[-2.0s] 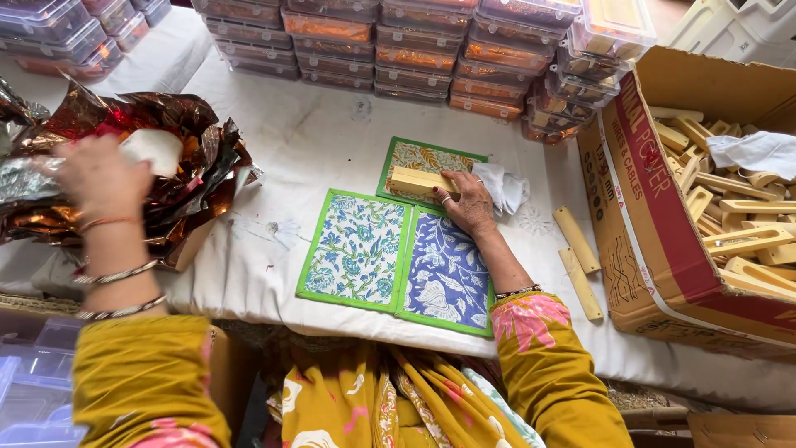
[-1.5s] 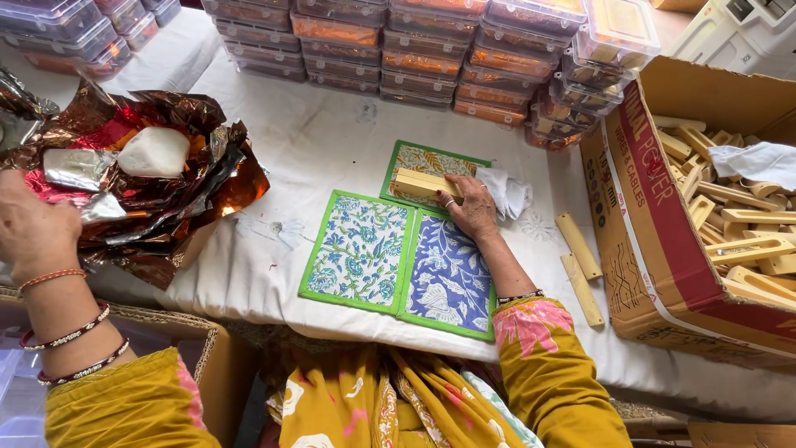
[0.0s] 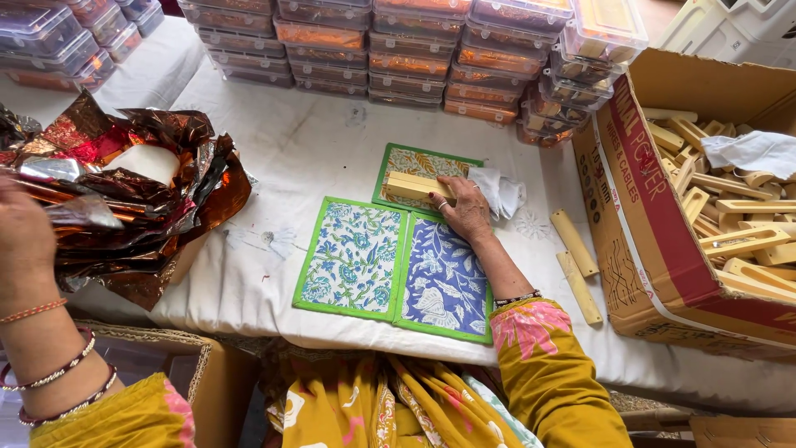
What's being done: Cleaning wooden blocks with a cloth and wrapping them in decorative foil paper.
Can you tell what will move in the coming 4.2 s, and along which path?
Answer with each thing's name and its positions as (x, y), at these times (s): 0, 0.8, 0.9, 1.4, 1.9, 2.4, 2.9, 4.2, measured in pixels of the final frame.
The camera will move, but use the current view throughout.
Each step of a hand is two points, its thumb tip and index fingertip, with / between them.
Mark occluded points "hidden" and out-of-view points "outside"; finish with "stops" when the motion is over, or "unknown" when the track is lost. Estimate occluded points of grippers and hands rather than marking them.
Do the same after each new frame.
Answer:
stack of wooden blocks: (415, 188) (415, 187) (415, 186) (415, 187) (416, 187) (417, 187) (418, 186) (477, 169)
copper and silver foil sheet: hidden hidden hidden hidden (55, 189) (57, 173) (337, 69) (386, 149)
small white cleaning cloth: (499, 192) (499, 192) (499, 192) (499, 192) (499, 192) (499, 192) (499, 192) (527, 197)
left hand: (9, 191)/(13, 194) (76, 214)/(70, 218) (77, 210)/(68, 220) (91, 216)/(83, 212) (46, 197)/(47, 201) outside/(23, 174) (282, 140)/(282, 134) (396, 197)/(400, 187)
right hand: (431, 195)/(440, 179) (430, 194)/(439, 178) (430, 195)/(439, 178) (430, 195)/(440, 178) (430, 195)/(440, 178) (431, 195)/(441, 179) (432, 195)/(441, 178) (479, 186)/(498, 171)

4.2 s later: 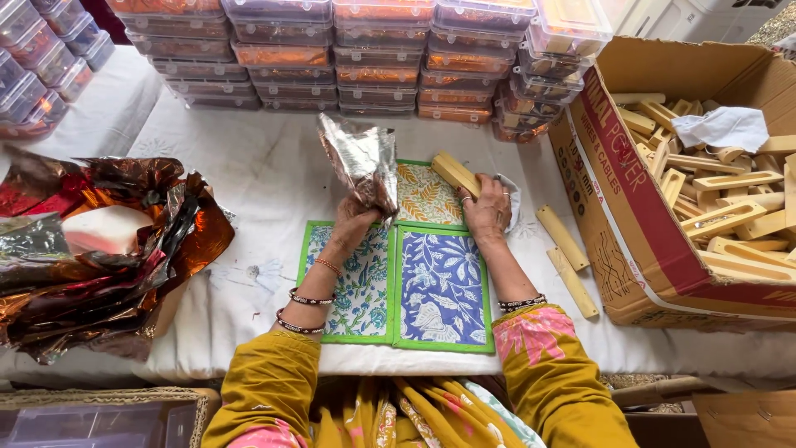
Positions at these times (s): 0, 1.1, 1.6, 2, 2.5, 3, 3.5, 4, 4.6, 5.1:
stack of wooden blocks: (458, 175) (467, 181) (467, 181) (467, 181) (467, 181) (459, 175) (465, 147) (375, 201) (433, 179) (432, 163)
copper and silver foil sheet: (363, 164) (399, 180) (399, 182) (404, 185) (387, 180) (402, 186) stops
left hand: (379, 212)/(382, 202) (359, 186)/(349, 167) (410, 221)/(413, 227) (413, 233)/(404, 235) (403, 241)/(406, 202) (401, 237)/(411, 211) (399, 236)/(410, 203) (400, 236)/(403, 219) (399, 236)/(412, 217) (410, 236)/(414, 219)
right hand: (461, 191)/(479, 174) (438, 202)/(435, 188) (439, 200)/(435, 190) (443, 195)/(444, 182) (410, 216)/(402, 197) (458, 192)/(466, 173) (467, 178)/(481, 160) (397, 222)/(392, 202) (444, 198)/(451, 179) (443, 188)/(453, 170)

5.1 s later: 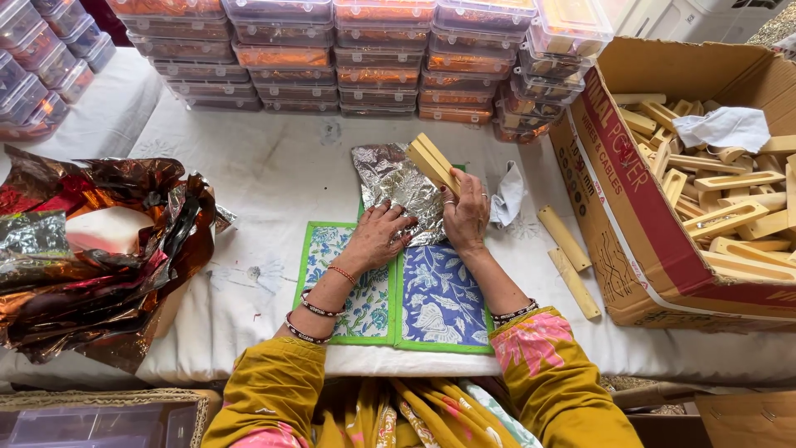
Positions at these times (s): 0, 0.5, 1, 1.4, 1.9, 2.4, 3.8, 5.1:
stack of wooden blocks: (433, 164) (353, 247) (403, 190) (409, 194) (410, 211) (412, 217) (406, 207) hidden
copper and silver foil sheet: (398, 189) (385, 185) (398, 172) (393, 177) (393, 177) (390, 178) (395, 175) (397, 179)
left hand: (411, 237)/(415, 220) (404, 247)/(407, 219) (410, 237)/(410, 220) (371, 221)/(375, 187) (402, 224)/(393, 201) (416, 239)/(408, 198) (393, 223)/(391, 210) (396, 201)/(392, 194)
right hand: (444, 189)/(454, 171) (384, 257)/(382, 234) (416, 205)/(418, 188) (427, 205)/(427, 184) (433, 221)/(423, 198) (426, 208)/(420, 196) (414, 219)/(414, 197) (422, 198)/(422, 199)

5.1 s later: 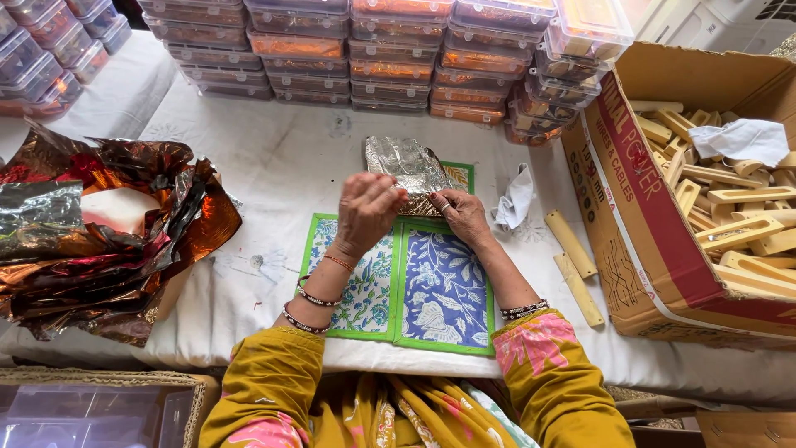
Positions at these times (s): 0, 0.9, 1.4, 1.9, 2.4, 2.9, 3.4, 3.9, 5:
copper and silver foil sheet: (408, 177) (415, 181) (407, 175) (409, 180) (412, 186) (413, 187) (408, 184) (411, 189) (412, 197)
left hand: (406, 199)/(403, 191) (397, 213)/(396, 191) (391, 215)/(395, 190) (389, 200)/(387, 194) (385, 192)/(383, 189) (386, 214)/(383, 187) (385, 210)/(384, 184) (383, 196)/(378, 192) (387, 199)/(387, 190)
right hand: (432, 197)/(432, 198) (452, 189)/(456, 192) (440, 201)/(440, 189) (438, 198)/(433, 193) (446, 192)/(449, 197) (461, 187)/(464, 186) (433, 207)/(433, 191) (441, 193)/(442, 194) (443, 199)/(440, 192)

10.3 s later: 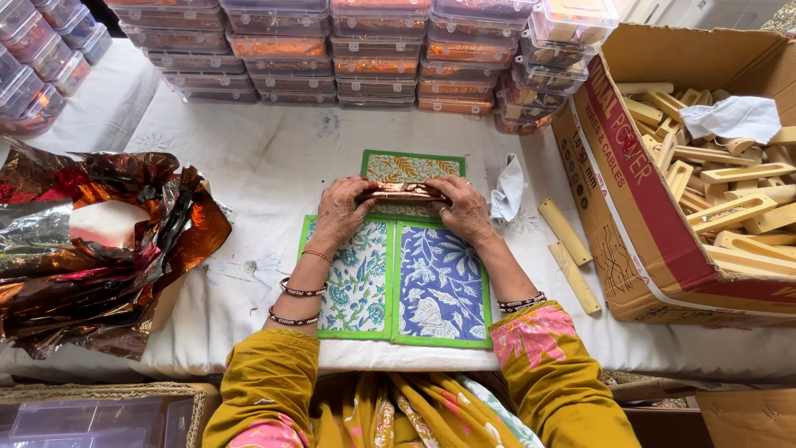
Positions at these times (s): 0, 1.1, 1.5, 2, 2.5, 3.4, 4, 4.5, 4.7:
copper and silver foil sheet: (404, 195) (533, 156) (535, 156) (481, 135) (395, 205) (403, 205) (400, 203) (422, 161) (510, 139)
left hand: (375, 202)/(373, 182) (377, 207)/(375, 192) (377, 208)/(374, 193) (378, 205)/(374, 183) (378, 211)/(352, 159) (385, 215)/(380, 207) (384, 207)/(384, 191) (367, 189)/(369, 174) (369, 192)/(371, 176)
right hand: (434, 207)/(426, 182) (531, 180)/(544, 174) (532, 182)/(546, 175) (500, 170)/(510, 159) (426, 215)/(422, 191) (424, 218)/(421, 185) (425, 216)/(419, 194) (454, 187)/(454, 171) (518, 166)/(531, 158)

